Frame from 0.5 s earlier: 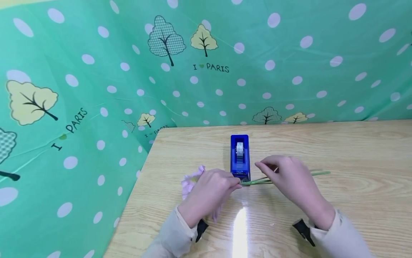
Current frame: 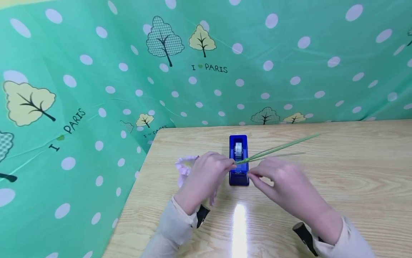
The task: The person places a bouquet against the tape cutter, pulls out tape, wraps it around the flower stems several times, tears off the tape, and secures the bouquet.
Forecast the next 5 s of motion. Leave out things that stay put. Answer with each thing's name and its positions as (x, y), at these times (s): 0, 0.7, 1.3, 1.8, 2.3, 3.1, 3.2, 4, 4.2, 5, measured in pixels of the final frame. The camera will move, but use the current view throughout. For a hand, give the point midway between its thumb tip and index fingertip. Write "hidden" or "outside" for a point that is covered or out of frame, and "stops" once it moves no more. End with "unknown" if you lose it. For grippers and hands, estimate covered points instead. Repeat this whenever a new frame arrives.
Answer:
left hand: (233, 170) (236, 168) (235, 165) (236, 162) (235, 162) (237, 165) (238, 166) (242, 169) (244, 170) (242, 173)
right hand: (248, 176) (247, 169) (240, 171) (241, 172) (242, 171) (246, 170) (245, 170) (245, 172) stops

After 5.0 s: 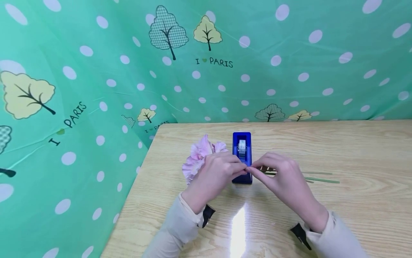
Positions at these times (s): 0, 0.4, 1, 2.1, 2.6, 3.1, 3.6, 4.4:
pink artificial flower bouquet: (247, 168) (247, 169) (245, 173) (254, 149) (260, 145) (279, 149) (298, 149) (319, 149)
left hand: (246, 171) (243, 170) (241, 174) (268, 174) (267, 175) (286, 180) (302, 178) (328, 175)
right hand: (248, 171) (251, 169) (250, 183) (257, 163) (261, 163) (279, 165) (298, 160) (321, 158)

